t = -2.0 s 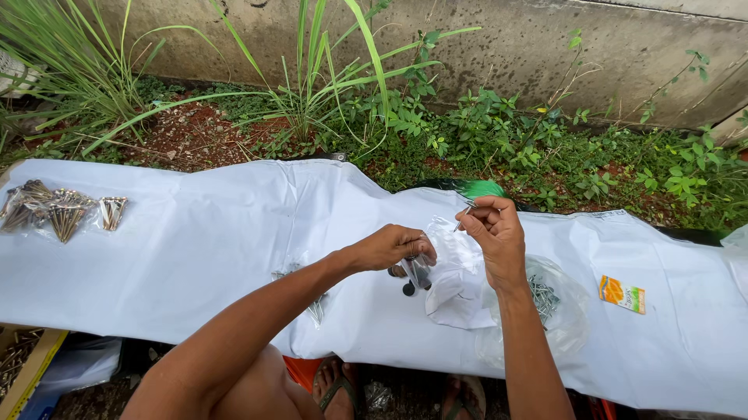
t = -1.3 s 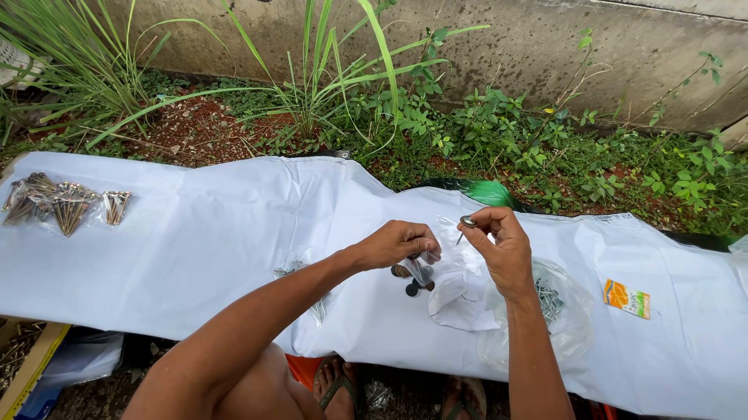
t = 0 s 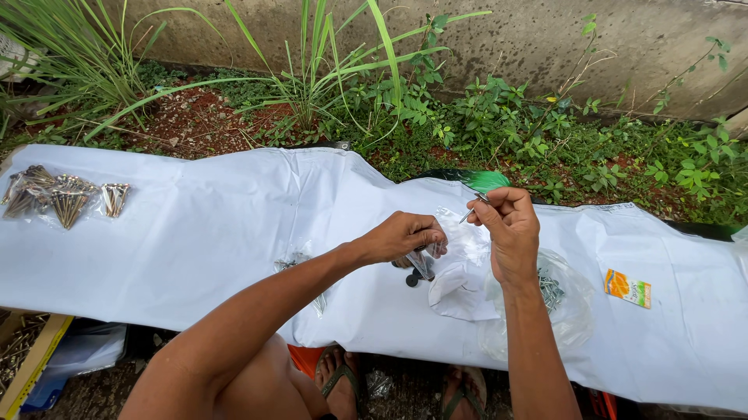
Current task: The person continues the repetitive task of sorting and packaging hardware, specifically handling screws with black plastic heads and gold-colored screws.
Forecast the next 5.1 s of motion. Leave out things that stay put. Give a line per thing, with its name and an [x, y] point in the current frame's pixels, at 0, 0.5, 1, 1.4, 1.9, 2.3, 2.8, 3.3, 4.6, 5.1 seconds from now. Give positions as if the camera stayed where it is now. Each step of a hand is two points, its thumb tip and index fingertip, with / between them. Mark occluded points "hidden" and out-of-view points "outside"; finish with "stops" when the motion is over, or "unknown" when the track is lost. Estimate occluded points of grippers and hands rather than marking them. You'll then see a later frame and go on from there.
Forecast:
small clear zip bag: [422, 259] [423, 260] [418, 251] [416, 246] [421, 245] [426, 238] [443, 225] [438, 196] [426, 200] [440, 211]
screw with black cap: [476, 202] [466, 202] [456, 216] [458, 219] [456, 221] [441, 225] hidden hidden hidden hidden
screw with black cap: hidden hidden hidden hidden hidden hidden hidden hidden [445, 218] [488, 172]
left hand: [447, 236]/[441, 248] [445, 237]/[446, 248] [436, 213]/[451, 224] [436, 212]/[439, 221] [447, 210]/[448, 236] [434, 199]/[441, 218] [443, 231]/[447, 230] [425, 204]/[433, 196] [412, 208]/[423, 196] [425, 218]/[438, 205]
right hand: [478, 204]/[492, 196] [467, 203]/[480, 195] [458, 220]/[465, 209] [460, 220]/[467, 211] [460, 219]/[463, 214] [448, 233]/[448, 216] [473, 207]/[462, 212] [467, 210]/[466, 210] [439, 219]/[449, 224] [485, 177]/[499, 166]

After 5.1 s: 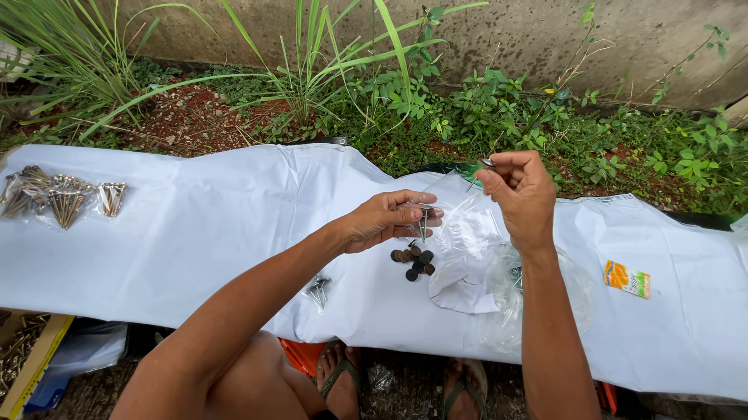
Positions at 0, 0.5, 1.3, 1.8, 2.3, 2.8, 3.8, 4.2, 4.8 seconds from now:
small clear zip bag: [437, 205] [438, 205] [441, 209] [440, 197] [428, 185] [427, 185] [422, 188] [426, 198] [424, 198]
screw with black cap: [485, 166] [475, 179] [447, 211] hidden hidden hidden hidden hidden hidden
screw with black cap: [413, 244] [413, 244] [413, 244] [413, 244] [413, 244] [398, 234] [494, 164] [500, 163] [437, 191]
left hand: [422, 213]/[435, 200] [424, 213]/[438, 198] [429, 213]/[443, 196] [424, 198]/[433, 176] [406, 177]/[421, 173] [404, 175]/[419, 169] [402, 179]/[418, 173] [407, 186]/[422, 181] [404, 178]/[421, 174]
right hand: [482, 171]/[496, 160] [470, 177]/[483, 169] [463, 191]/[467, 193] [447, 204]/[462, 167] [459, 176]/[461, 162] [402, 237]/[398, 232] [496, 164]/[504, 162] [500, 165]/[515, 163] [440, 207]/[448, 185]

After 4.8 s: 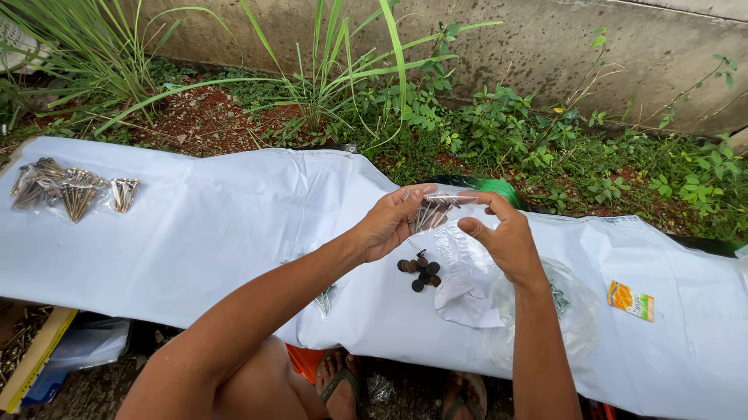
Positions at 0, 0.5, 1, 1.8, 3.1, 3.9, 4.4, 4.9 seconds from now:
small clear zip bag: [438, 210] [445, 212] [441, 196] [442, 223] [447, 215] [446, 224] stops
screw with black cap: [421, 253] [421, 253] [417, 251] [504, 212] [482, 217] [480, 211] [477, 211] [464, 219]
left hand: [419, 189]/[435, 186] [432, 209]/[441, 196] [423, 196]/[433, 182] [429, 220]/[440, 208] [435, 223]/[442, 191] [440, 227]/[448, 201] [439, 228]/[448, 202] [444, 231]/[450, 207]
right hand: [455, 220]/[463, 198] [473, 200]/[473, 195] [416, 254]/[416, 249] [508, 216]/[506, 200] [497, 216]/[495, 207] [489, 213]/[486, 203] [484, 214]/[486, 204] [465, 224]/[469, 212]

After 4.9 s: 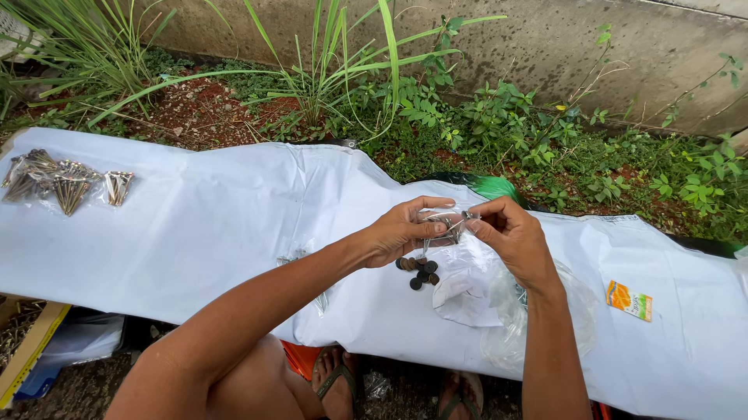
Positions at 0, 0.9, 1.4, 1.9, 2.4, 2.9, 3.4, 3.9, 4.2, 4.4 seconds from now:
small clear zip bag: [446, 226] [455, 211] [445, 218] [418, 238] [315, 256] [258, 273] [283, 279] stops
left hand: [446, 229]/[453, 204] [445, 207]/[450, 193] [445, 224]/[449, 197] [433, 236]/[435, 219] [331, 242]/[329, 238] [259, 256]/[260, 255] [237, 239]/[239, 233] [455, 262]/[458, 257] [481, 275]/[487, 269] [468, 265]/[473, 256]
right hand: [468, 222]/[471, 209] [472, 217]/[472, 219] [452, 226]/[459, 216] [436, 233]/[442, 225] [443, 222]/[446, 211] [463, 229]/[463, 223] [532, 287]/[528, 285] [522, 288]/[525, 277] [550, 280]/[545, 277] [560, 286]/[552, 283]

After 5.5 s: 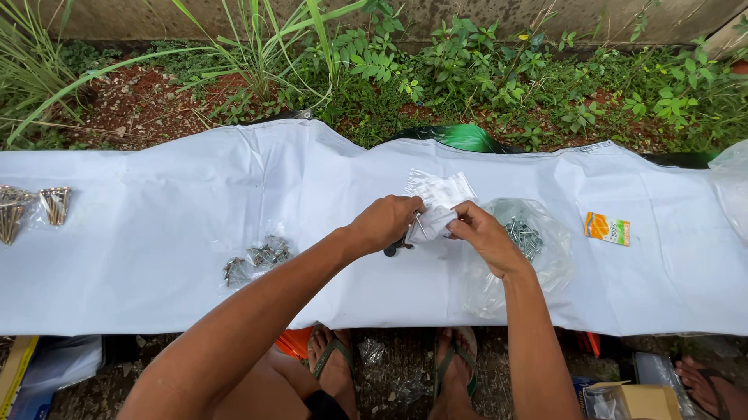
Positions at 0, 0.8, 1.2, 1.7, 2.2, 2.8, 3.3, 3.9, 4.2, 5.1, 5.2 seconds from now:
small white cloth: [435, 223] [437, 214] [437, 213] [420, 236] [389, 255] [425, 231] [434, 213] [436, 250] stops
silver screw: [420, 225] hidden hidden [412, 203] [410, 187] [404, 210] [401, 198] hidden hidden [407, 219] [418, 210]
round black cap: hidden hidden hidden hidden hidden [411, 215] [415, 205] [402, 219] stops
left hand: [410, 216]/[417, 213] [435, 206]/[434, 203] [430, 208]/[431, 194] [397, 199]/[405, 195] [399, 193]/[397, 193] [402, 211]/[404, 222] [408, 203]/[405, 213] [397, 215]/[391, 221] [399, 215]/[395, 218] [395, 229]/[394, 225] [396, 224]/[393, 224]
right hand: [447, 221]/[446, 219] [443, 204]/[445, 195] [439, 191]/[447, 191] [414, 218]/[416, 211] [394, 263]/[387, 246] [425, 217]/[420, 215] [429, 212]/[432, 203] [423, 237]/[435, 246] [422, 225]/[423, 210] [417, 210]/[420, 217] [436, 193]/[436, 199]

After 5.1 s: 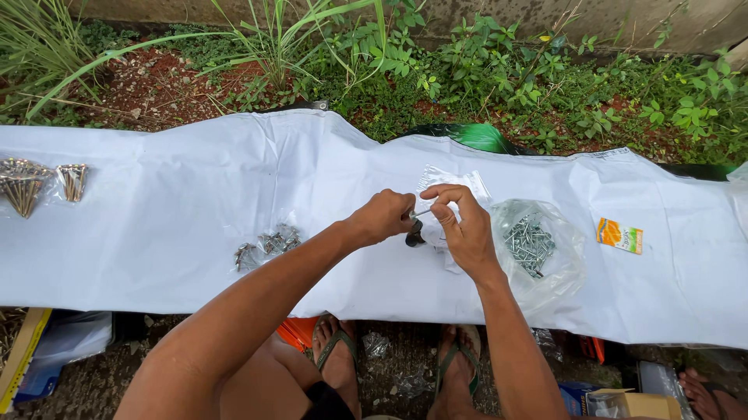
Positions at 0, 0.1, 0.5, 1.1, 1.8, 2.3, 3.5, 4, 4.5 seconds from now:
silver screw: [422, 212] [435, 203] [435, 209] [429, 209] [430, 205] [421, 200] hidden hidden hidden
round black cap: [411, 217] [414, 214] [423, 201] [430, 198] [431, 197] [424, 190] hidden hidden hidden
left hand: [408, 222]/[407, 219] [409, 217]/[406, 216] [419, 206]/[420, 198] [426, 203]/[423, 197] [422, 202]/[425, 197] [416, 191]/[420, 188] [408, 226]/[412, 217] [375, 250]/[388, 242] [399, 223]/[402, 208]
right hand: [435, 203]/[437, 210] [454, 187]/[454, 194] [430, 205]/[438, 188] [430, 207]/[439, 198] [431, 203]/[441, 199] [420, 217]/[435, 180] [462, 192]/[467, 194] [522, 222]/[524, 223] [529, 223]/[533, 232]

